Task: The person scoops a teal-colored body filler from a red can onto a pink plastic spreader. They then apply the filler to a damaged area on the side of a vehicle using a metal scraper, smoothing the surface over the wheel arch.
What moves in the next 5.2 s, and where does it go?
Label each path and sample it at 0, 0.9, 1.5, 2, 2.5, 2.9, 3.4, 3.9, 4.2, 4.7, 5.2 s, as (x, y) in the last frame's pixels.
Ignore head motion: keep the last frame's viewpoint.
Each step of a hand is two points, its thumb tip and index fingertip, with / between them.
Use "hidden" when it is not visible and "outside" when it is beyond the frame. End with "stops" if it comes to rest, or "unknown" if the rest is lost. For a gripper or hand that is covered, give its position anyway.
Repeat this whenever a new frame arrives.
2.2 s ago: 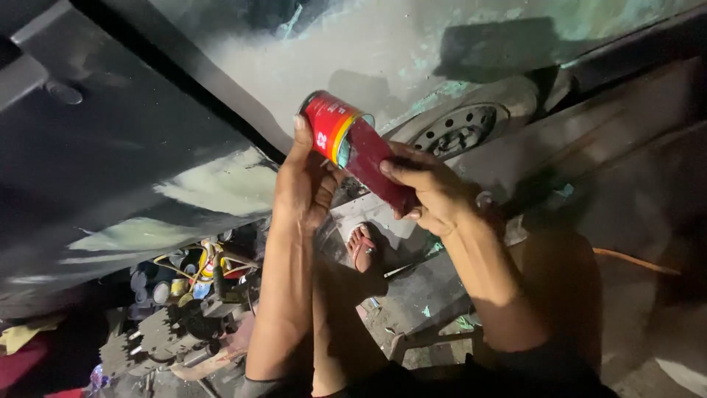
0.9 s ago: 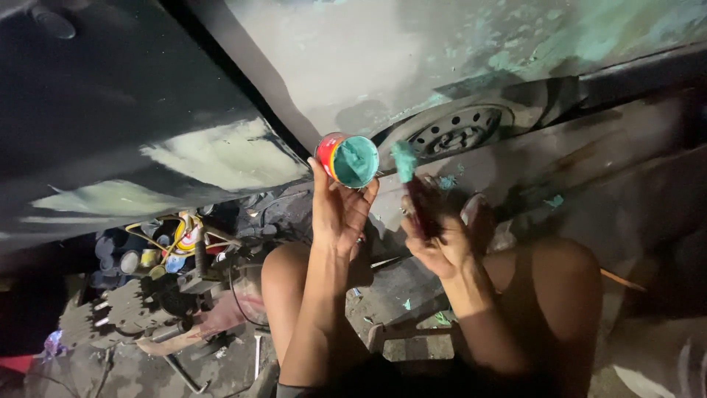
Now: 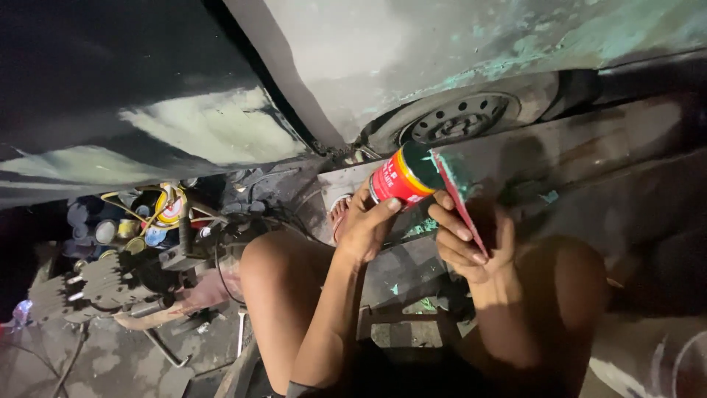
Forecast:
red can of teal filler: (404, 177) (360, 185) (354, 182) (384, 235) stops
pink plastic spreader: (460, 203) (417, 255) (520, 196) (529, 218) (490, 189) (443, 163) (294, 152) (325, 142) (332, 133) (331, 152) (365, 175)
metal scraper: hidden hidden hidden hidden hidden hidden hidden hidden hidden (419, 145) (430, 172)
left hand: (399, 201)/(393, 170) (342, 213)/(351, 175) (368, 202)/(346, 183) (381, 241)/(381, 212) (366, 228)/(371, 225) (391, 192)/(415, 160) (294, 160)/(300, 171) (313, 139)/(321, 146) (323, 134)/(331, 131) (323, 147)/(327, 152) (354, 165)/(358, 163)
right hand: (484, 205)/(450, 204) (447, 235)/(438, 230) (536, 204)/(538, 218) (463, 212)/(503, 236) (498, 199)/(491, 197) (420, 188)/(440, 172) (420, 176)/(418, 176) (418, 149)/(410, 158) (421, 178)/(421, 177) (430, 154)/(434, 126) (442, 180)/(444, 168)

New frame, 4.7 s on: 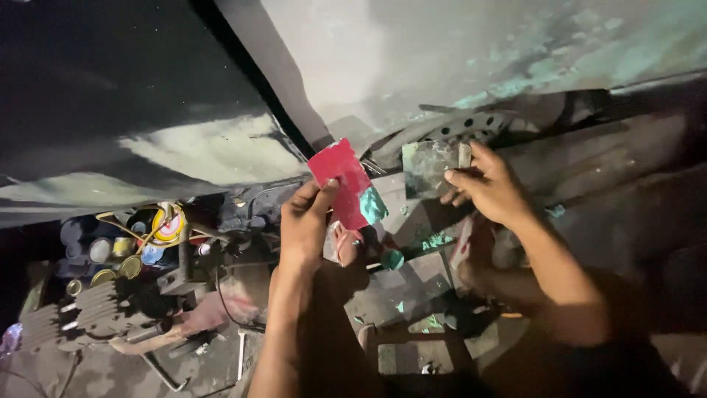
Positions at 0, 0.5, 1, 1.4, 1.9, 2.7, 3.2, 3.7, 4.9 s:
pink plastic spreader: (346, 185) (383, 206) (381, 205) (367, 214) (359, 197) (383, 211) (361, 201) (378, 209) (382, 196)
metal scraper: (435, 168) (450, 199) (415, 217) (422, 218) (424, 237) (419, 215) (426, 232) (413, 217) (434, 218)
left hand: (337, 180)/(342, 185) (371, 196)/(374, 194) (373, 197)/(372, 200) (358, 196)/(361, 199) (357, 190)/(351, 189) (364, 208)/(374, 210) (338, 197)/(348, 198) (365, 203)/(376, 202) (361, 198)/(368, 214)
right hand: (448, 177)/(451, 147) (464, 207)/(465, 194) (426, 215)/(419, 209) (421, 231)/(417, 215) (425, 228)/(424, 209) (437, 233)/(409, 232) (451, 256)/(432, 259) (433, 232)/(407, 228) (446, 245)/(445, 249)

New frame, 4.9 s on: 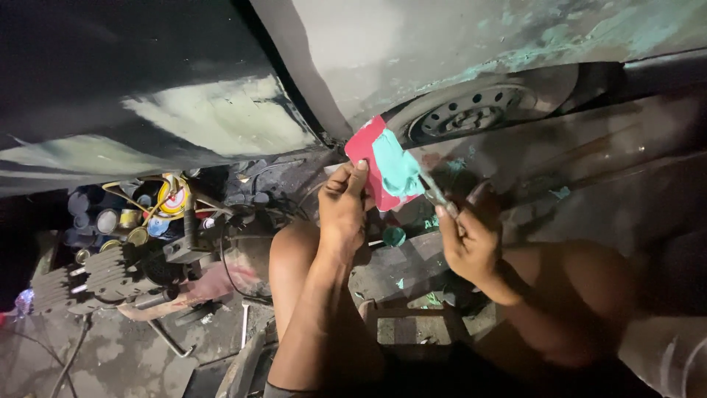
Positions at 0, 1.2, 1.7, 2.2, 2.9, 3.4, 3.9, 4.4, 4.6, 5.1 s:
pink plastic spreader: (382, 164) (365, 153) (369, 153) (351, 140) (329, 142) (333, 145) (308, 154) (305, 159) (309, 159) (281, 158)
metal scraper: (432, 188) (449, 189) (427, 179) (482, 159) outside outside (335, 5) outside (410, 22) outside
left hand: (361, 164)/(368, 181) (347, 156)/(352, 156) (353, 154)/(359, 152) (328, 150)/(336, 151) (306, 152)/(318, 145) (309, 153)/(322, 151) (286, 165)/(295, 159) (283, 169)/(291, 161) (287, 170)/(294, 165) (259, 170)/(266, 169)
right hand: (442, 214)/(440, 218) (470, 183)/(438, 180) (465, 186)/(434, 187) (503, 161)/(483, 159) outside outside (345, 47)/(306, 7) (402, 33)/(379, 17) (428, 56)/(393, 44) (354, 1)/outside

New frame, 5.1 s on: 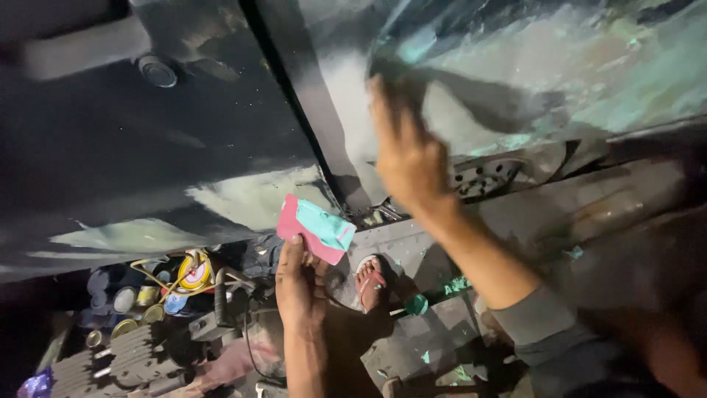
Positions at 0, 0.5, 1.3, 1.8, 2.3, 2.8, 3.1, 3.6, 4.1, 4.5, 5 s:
pink plastic spreader: (316, 229) (320, 228) (328, 224) (325, 228) (327, 230) (336, 228) (335, 231) (354, 227) (358, 193) (392, 187) (360, 188)
metal scraper: (395, 77) (435, 61) (490, 49) (398, 136) (429, 102) (422, 100) (417, 99) (475, 6) (485, 142) (477, 199) hidden
left hand: (298, 240)/(303, 239) (302, 239)/(306, 229) (311, 235)/(315, 224) (306, 239)/(312, 237) (310, 241)/(317, 234) (317, 238)/(324, 235) (317, 241)/(323, 242) (334, 231)/(341, 224) (346, 217)/(339, 211) (388, 209)/(381, 201) (349, 202)/(351, 196)
right hand: (385, 110)/(376, 83) (420, 104)/(412, 96) (467, 62)/(461, 21) (411, 153)/(385, 148) (432, 135)/(413, 130) unknown

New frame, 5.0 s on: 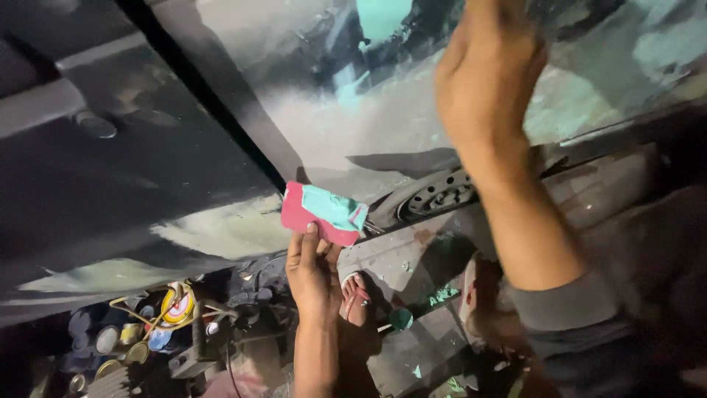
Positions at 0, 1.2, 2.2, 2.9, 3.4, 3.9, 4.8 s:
pink plastic spreader: (324, 212) (308, 229) (303, 233) (352, 226) (361, 228) (371, 234) (387, 249)
metal scraper: hidden (380, 77) (366, 131) (430, 214) (397, 238) (430, 228) (436, 214)
left hand: (313, 228)/(315, 221) (296, 243)/(298, 235) (294, 246)/(299, 248) (341, 234)/(338, 228) (356, 239)/(356, 237) (359, 242)/(359, 239) (378, 242)/(382, 239)
right hand: (481, 26)/outside (389, 118)/(358, 115) (357, 168)/(343, 157) (440, 237)/(448, 212) (415, 259)/(395, 261) (443, 247)/(452, 223) (445, 226)/(455, 213)

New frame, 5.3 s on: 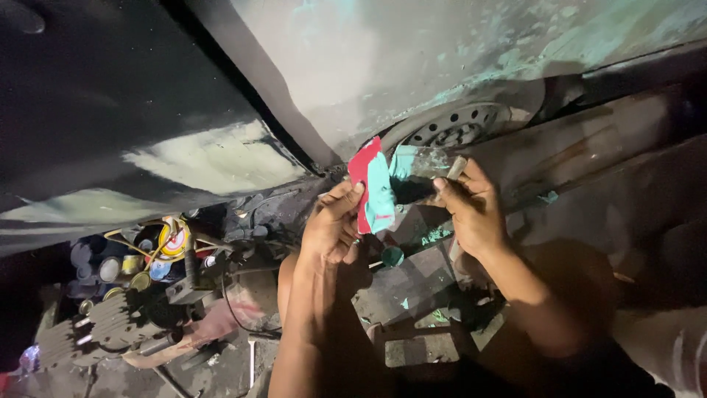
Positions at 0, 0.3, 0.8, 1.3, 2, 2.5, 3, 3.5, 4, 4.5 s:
pink plastic spreader: (371, 186) (369, 183) (355, 174) (378, 168) (377, 172) (377, 174) (360, 172) (338, 159) (371, 170) (397, 177)
metal scraper: (425, 171) (424, 186) (439, 195) (452, 153) (432, 176) (432, 190) (419, 207) (426, 174) (434, 171) (438, 170)
left hand: (366, 183)/(368, 185) (357, 184)/(356, 192) (342, 180)/(343, 185) (362, 178)/(361, 186) (361, 181)/(357, 189) (361, 178)/(359, 187) (347, 176)/(347, 181) (335, 171)/(324, 169) (369, 186)/(362, 196) (380, 194)/(380, 205)
right hand: (436, 180)/(443, 167) (434, 192)/(438, 179) (453, 192)/(453, 169) (461, 183)/(480, 168) (440, 199)/(448, 184) (434, 206)/(438, 197) (429, 221)/(426, 213) (440, 186)/(450, 189) (448, 192)/(458, 194) (453, 183)/(465, 178)

